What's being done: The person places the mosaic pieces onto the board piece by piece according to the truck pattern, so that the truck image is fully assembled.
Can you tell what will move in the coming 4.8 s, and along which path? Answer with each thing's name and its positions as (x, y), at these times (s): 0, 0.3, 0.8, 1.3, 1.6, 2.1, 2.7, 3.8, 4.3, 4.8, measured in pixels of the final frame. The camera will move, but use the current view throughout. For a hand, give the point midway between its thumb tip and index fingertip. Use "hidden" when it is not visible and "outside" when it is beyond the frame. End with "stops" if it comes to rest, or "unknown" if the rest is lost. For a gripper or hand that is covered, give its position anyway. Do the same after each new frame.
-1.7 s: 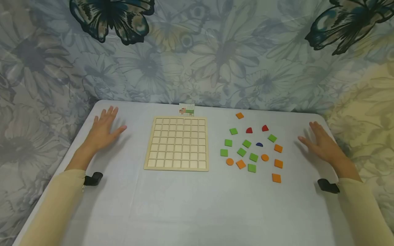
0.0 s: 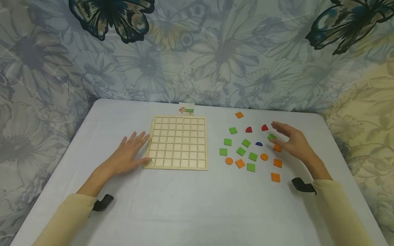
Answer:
green square tile: (251, 167) (251, 167) (251, 167) (251, 167) (251, 167) (251, 167) (251, 167) (245, 163) (236, 155) (230, 150)
right hand: (277, 133) (271, 136) (263, 147) (261, 154) (261, 158) (258, 164) (259, 168) (252, 165) (243, 157) (235, 152)

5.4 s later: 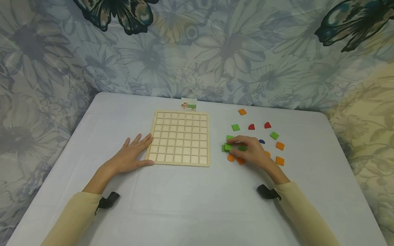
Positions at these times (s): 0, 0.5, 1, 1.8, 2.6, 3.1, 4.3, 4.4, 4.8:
green square tile: (228, 147) (222, 141) (214, 137) (206, 136) stops
right hand: (234, 148) (228, 142) (219, 137) (211, 136) (209, 136) (209, 137) (217, 138) (218, 139) (225, 145)

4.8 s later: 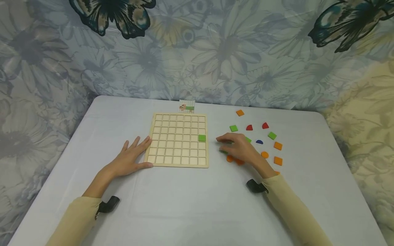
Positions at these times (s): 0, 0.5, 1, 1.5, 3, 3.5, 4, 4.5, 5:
green square tile: (223, 150) (224, 149) (224, 149) (225, 147) (201, 145) stops
right hand: (223, 145) (228, 149) (229, 150) (230, 147) (205, 146) (205, 147) (206, 146) (217, 138) (231, 136)

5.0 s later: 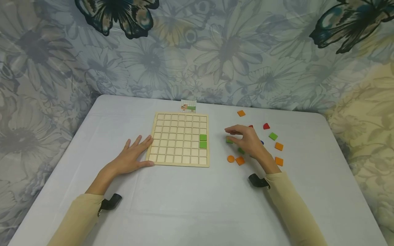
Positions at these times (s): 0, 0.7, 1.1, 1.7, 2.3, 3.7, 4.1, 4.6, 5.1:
green square tile: (229, 140) (229, 140) (229, 139) (223, 137) (210, 136) (195, 137) stops
right hand: (232, 136) (234, 140) (234, 139) (228, 137) (214, 137) (198, 137) (199, 138) (209, 135) (222, 135)

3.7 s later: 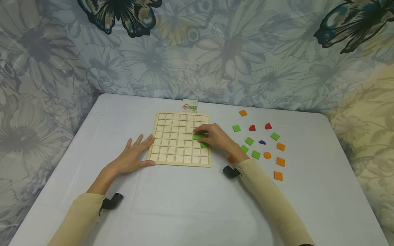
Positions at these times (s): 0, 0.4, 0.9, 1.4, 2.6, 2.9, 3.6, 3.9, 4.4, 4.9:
green square tile: (244, 149) (244, 149) (244, 149) (244, 149) (244, 149) (245, 150) (246, 148) (244, 144) (230, 140) (214, 143)
right hand: (200, 137) (201, 137) (211, 135) (224, 135) (248, 151) (249, 150) (251, 147) (250, 143) (236, 140) (220, 143)

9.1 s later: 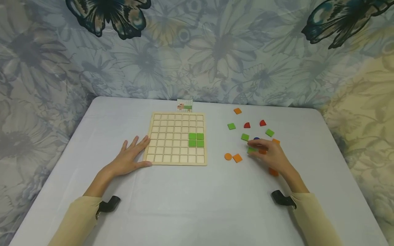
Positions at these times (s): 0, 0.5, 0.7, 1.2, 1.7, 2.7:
green square tile: (251, 151) (252, 151) (252, 151) (249, 149) (236, 147) (205, 142)
right hand: (254, 150) (258, 152) (258, 153) (255, 150) (242, 148) (210, 142)

